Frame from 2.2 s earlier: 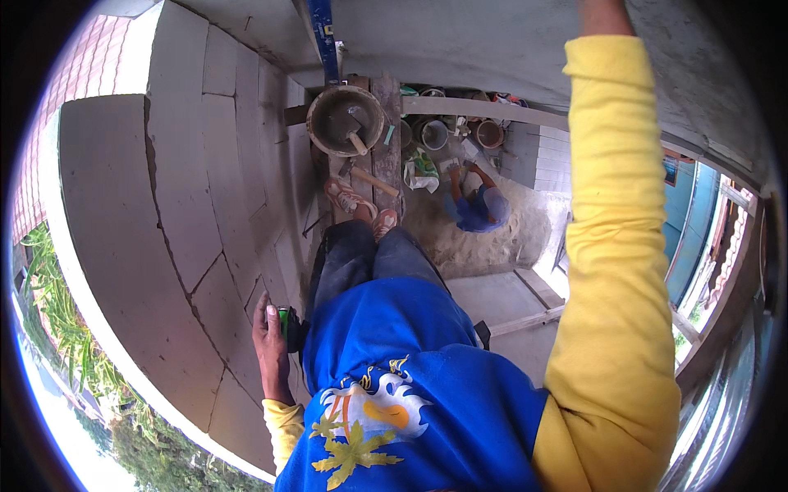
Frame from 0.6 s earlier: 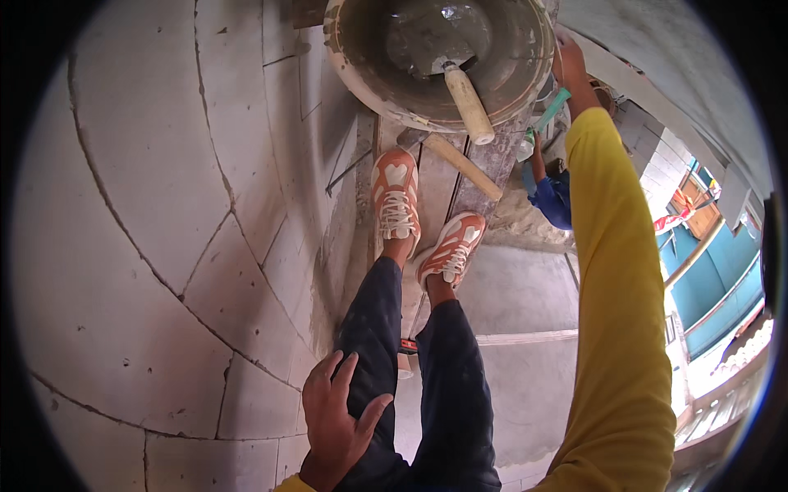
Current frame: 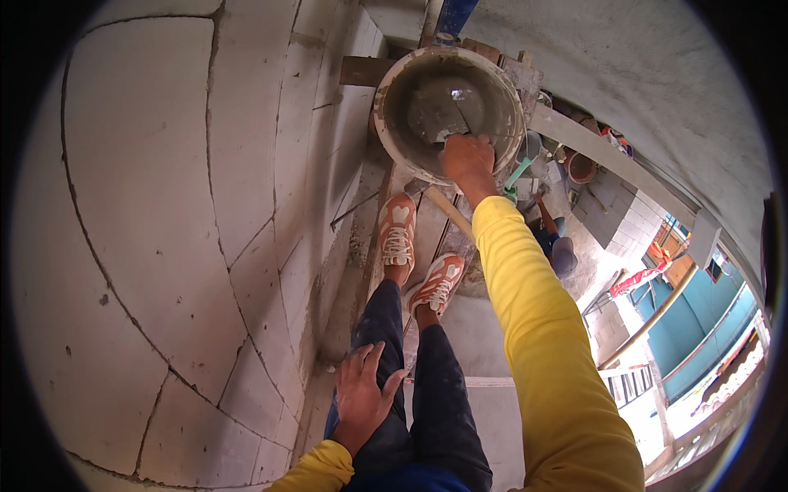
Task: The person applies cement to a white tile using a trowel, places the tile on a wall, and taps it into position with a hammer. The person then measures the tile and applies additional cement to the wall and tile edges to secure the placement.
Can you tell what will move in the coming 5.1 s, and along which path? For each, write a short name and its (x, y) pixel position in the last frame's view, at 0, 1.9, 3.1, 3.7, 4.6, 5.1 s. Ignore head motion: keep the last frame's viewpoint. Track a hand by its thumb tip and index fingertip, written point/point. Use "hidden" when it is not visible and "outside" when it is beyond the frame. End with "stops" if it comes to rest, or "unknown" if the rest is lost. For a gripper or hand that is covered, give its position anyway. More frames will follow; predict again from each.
metal trowel with wooden handle: (458, 128) hidden (234, 449) (222, 483) outside outside
left hand: (400, 374)/(379, 345) (337, 455)/(325, 451) (325, 460)/(325, 448) (327, 449)/(326, 437) (303, 479)/(293, 467) outside
right hand: (441, 154)/(457, 149) (50, 131)/(104, 70) (263, 460)/(261, 447) outside/(257, 483) outside outside

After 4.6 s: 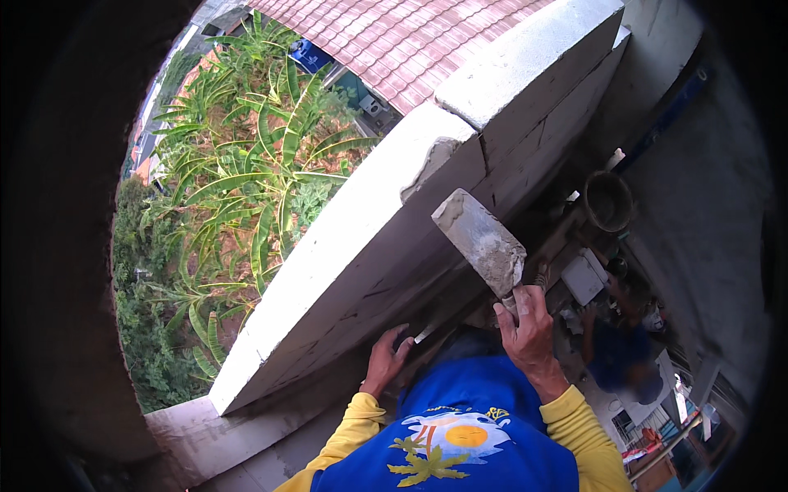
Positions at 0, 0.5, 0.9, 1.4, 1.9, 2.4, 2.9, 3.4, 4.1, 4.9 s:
metal trowel with wooden handle: (492, 261) (493, 249) (464, 234) (503, 121) (533, 103) (541, 132) (456, 230) (493, 125) (578, 104) (578, 149)
left hand: (411, 339)/(404, 327) (378, 309)/(373, 294) (292, 253)/(282, 238) (306, 247)/(292, 233) (308, 244)/(294, 231) (308, 246)/(294, 232) (309, 246)/(298, 233) stops
right hand: (497, 303)/(506, 273) (496, 314)/(488, 298) (500, 288)/(500, 250) (532, 184)/(535, 167) (561, 122)/(565, 143) (574, 154)/(574, 164) (503, 274)/(496, 239) (539, 171)/(520, 170) (549, 152)/(571, 143) (551, 196)/(576, 190)

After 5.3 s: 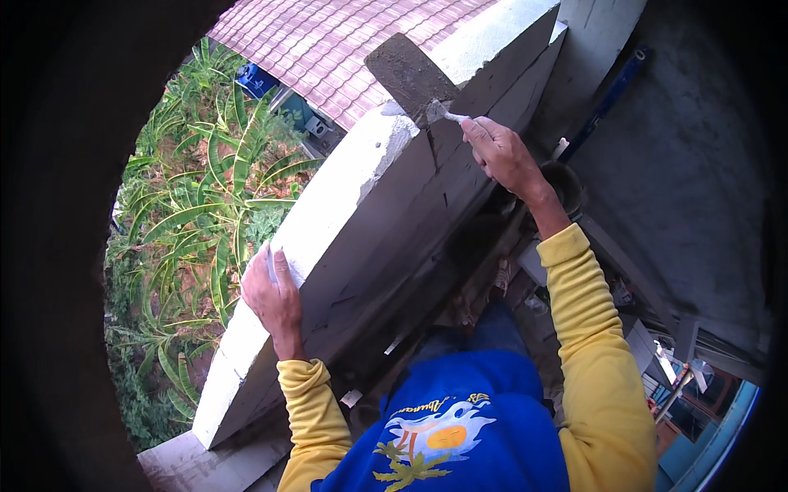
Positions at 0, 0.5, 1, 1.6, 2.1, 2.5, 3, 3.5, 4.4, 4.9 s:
metal trowel with wooden handle: (426, 98) (567, 104) (512, 113) (472, 139) (465, 135) (431, 116) (456, 119) (431, 166) hidden hidden
left hand: (276, 253)/(265, 245) (278, 252)/(265, 244) (280, 251)/(265, 244) (282, 251)/(265, 246) (283, 250)/(266, 242) (284, 250)/(266, 242) (283, 249)/(267, 243) (277, 252)/(267, 244) (623, 348)/(658, 340) (699, 349)/(717, 342)
right hand: (467, 123)/(469, 147) (560, 148)/(574, 139) (533, 154)/(541, 134) (531, 160)/(520, 128) (534, 149)/(511, 116) (496, 118)/(471, 89) (525, 132)/(493, 104) (465, 217)/(473, 189) (554, 358)/(550, 360) (550, 371)/(545, 372)

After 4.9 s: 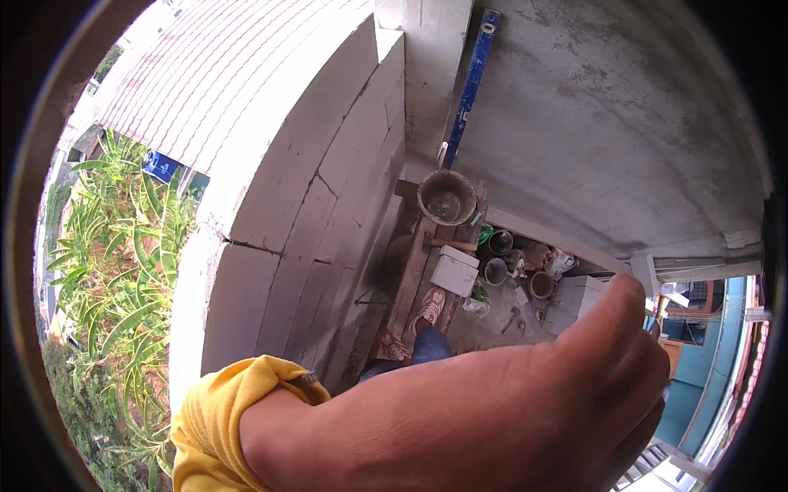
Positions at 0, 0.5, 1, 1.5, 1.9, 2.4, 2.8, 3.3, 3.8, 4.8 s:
metal trowel with wooden handle: hidden (514, 350) (535, 315) (535, 315) (530, 324) (522, 303) (495, 288) (478, 284) (488, 285) (443, 202)
thick white block tile: (454, 274) (454, 274) (454, 274) (454, 274) (454, 274) (454, 274) (454, 274) (447, 278) (451, 278) (388, 245)
left hand: (564, 430)/(605, 408) (366, 308)/(357, 311) (354, 332)/(346, 338) (350, 306)/(345, 315) (351, 308)/(343, 308) (374, 270)/(367, 265) (421, 273)/(414, 271) (448, 282)/(433, 265) (446, 283)/(424, 262) (391, 250)/(366, 262)
right hand: (490, 377)/(487, 379) (506, 351)/(503, 355) (526, 319)/(519, 326) (525, 317)/(521, 322) (522, 325)/(519, 329) (509, 304)/(509, 311) (473, 287)/(478, 292) (470, 284)/(467, 290) (478, 288)/(475, 293) (444, 214)/(451, 215)

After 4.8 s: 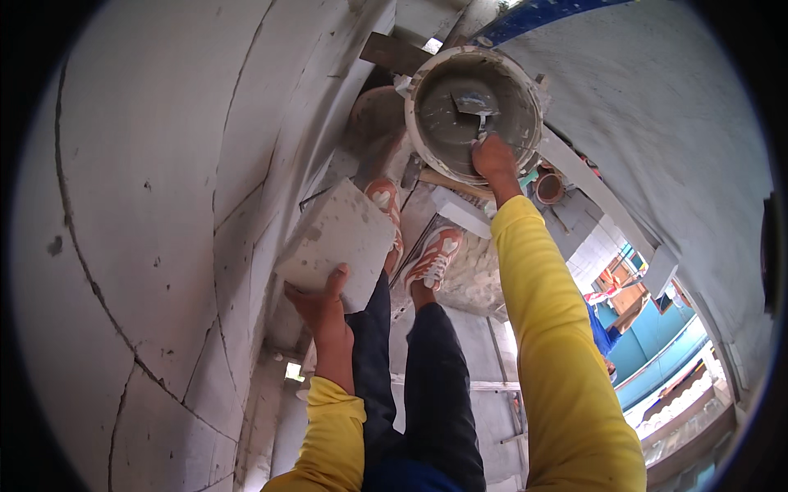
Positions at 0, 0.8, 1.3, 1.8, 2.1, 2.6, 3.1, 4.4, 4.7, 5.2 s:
metal trowel with wooden handle: (478, 113) (480, 107) (629, 110) hidden hidden hidden hidden hidden hidden hidden
thick white block tile: (337, 246) (344, 247) (355, 261) (388, 270) (397, 264) (390, 256) (390, 256) (394, 255) (388, 251) (383, 252)
left hand: (343, 267)/(297, 266) (348, 269)/(307, 268) (367, 283)/(314, 270) (407, 288)/(349, 263) (412, 281)/(353, 260) (406, 272)/(348, 255) (409, 271)/(348, 251) (409, 271)/(348, 254) (402, 264)/(349, 249) (401, 267)/(344, 250)
right hand: (474, 142)/(486, 144) (475, 148)/(490, 135) (586, 169)/(621, 155) unknown

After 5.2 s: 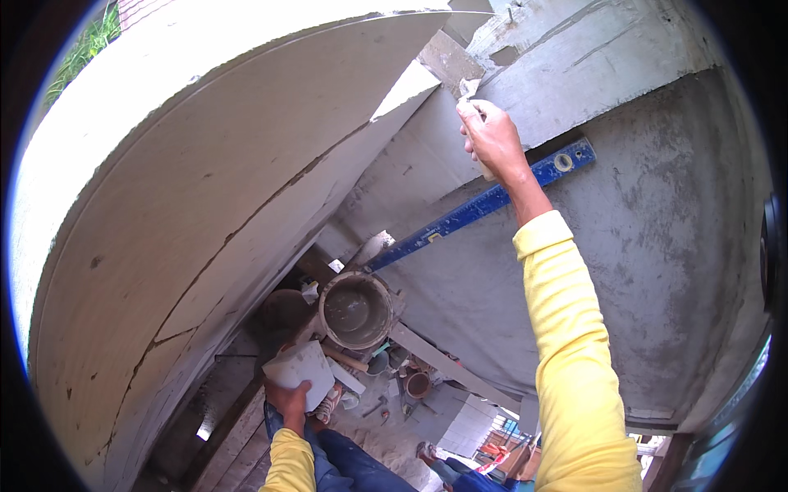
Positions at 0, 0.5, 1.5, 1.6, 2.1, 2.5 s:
metal trowel with wooden handle: (461, 76) (490, 40) (456, 68) (460, 63) (445, 59) (443, 264)
right hand: (463, 107)/(467, 111) (477, 83)/(477, 91) (452, 92)/(455, 98) (455, 86)/(459, 93) (433, 38)/(436, 51) (423, 309)/(436, 297)

